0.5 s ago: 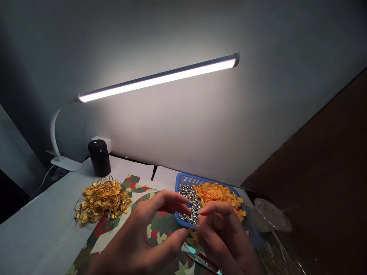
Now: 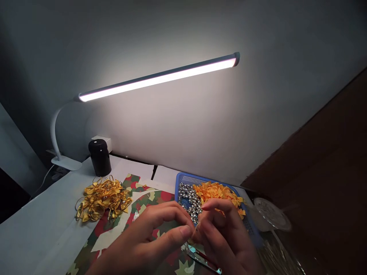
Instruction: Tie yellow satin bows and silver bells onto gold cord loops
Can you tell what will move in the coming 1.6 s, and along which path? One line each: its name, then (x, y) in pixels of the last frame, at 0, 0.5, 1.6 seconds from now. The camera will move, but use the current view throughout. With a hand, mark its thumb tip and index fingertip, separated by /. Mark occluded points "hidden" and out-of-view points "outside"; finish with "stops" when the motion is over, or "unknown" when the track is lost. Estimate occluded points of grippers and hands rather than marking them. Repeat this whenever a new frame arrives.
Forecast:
left hand: (190, 228)/(195, 244) (191, 225)/(191, 243) (184, 223)/(190, 243)

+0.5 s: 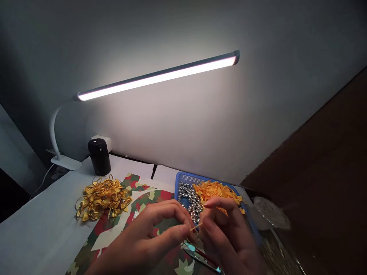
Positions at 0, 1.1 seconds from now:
right hand: (206, 210)/(207, 210) (217, 209)/(218, 208)

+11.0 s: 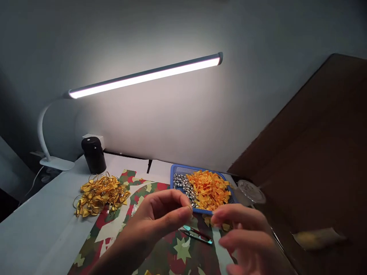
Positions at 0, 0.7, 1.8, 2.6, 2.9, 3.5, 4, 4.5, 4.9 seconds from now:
thin gold cord: (195, 212) outside (168, 272) outside outside (169, 274) hidden hidden hidden
red-handled thread snips: (196, 234) (195, 244) outside outside outside outside outside outside outside
left hand: (192, 206)/(187, 218) (168, 237)/(166, 239) (167, 271)/(160, 265) outside/(161, 272) outside/(161, 273) outside/(160, 271) outside/(159, 272) outside/(150, 271) outside

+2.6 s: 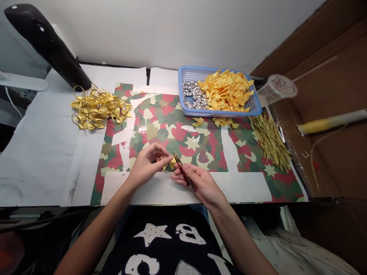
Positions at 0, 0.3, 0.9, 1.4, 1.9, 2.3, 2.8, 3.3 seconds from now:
thin gold cord: (172, 159) (173, 158) (173, 156) hidden hidden hidden (175, 168) (150, 203)
red-handled thread snips: (183, 171) (184, 171) (195, 166) (206, 153) stops
left hand: (173, 158)/(166, 156) (174, 159)/(166, 157) (173, 157)/(165, 156) (172, 157)/(164, 157) (166, 158)/(156, 157) (167, 162)/(159, 162) (170, 169)/(165, 169) (183, 234)/(184, 245)
right hand: (182, 165)/(176, 168) (182, 165)/(176, 168) (196, 157)/(191, 162) (208, 151)/(203, 148) (175, 163)/(173, 161) (177, 165)/(175, 164) (183, 161)/(183, 156) (161, 194)/(146, 186)

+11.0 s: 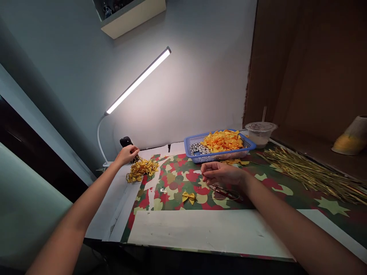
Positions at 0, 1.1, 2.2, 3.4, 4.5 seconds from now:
thin gold cord: (214, 192) (218, 199) (182, 191) (193, 190) (193, 191)
yellow satin bow: (189, 197) (189, 197) (188, 190) stops
left hand: (139, 149)/(140, 147) (158, 211)/(159, 198) (182, 186)/(182, 190) (183, 183)/(184, 186) (182, 182)/(183, 182)
right hand: (205, 175)/(204, 174) (208, 169)/(202, 166) (184, 178)/(190, 185) (190, 183)/(194, 188) (191, 185)/(194, 190)

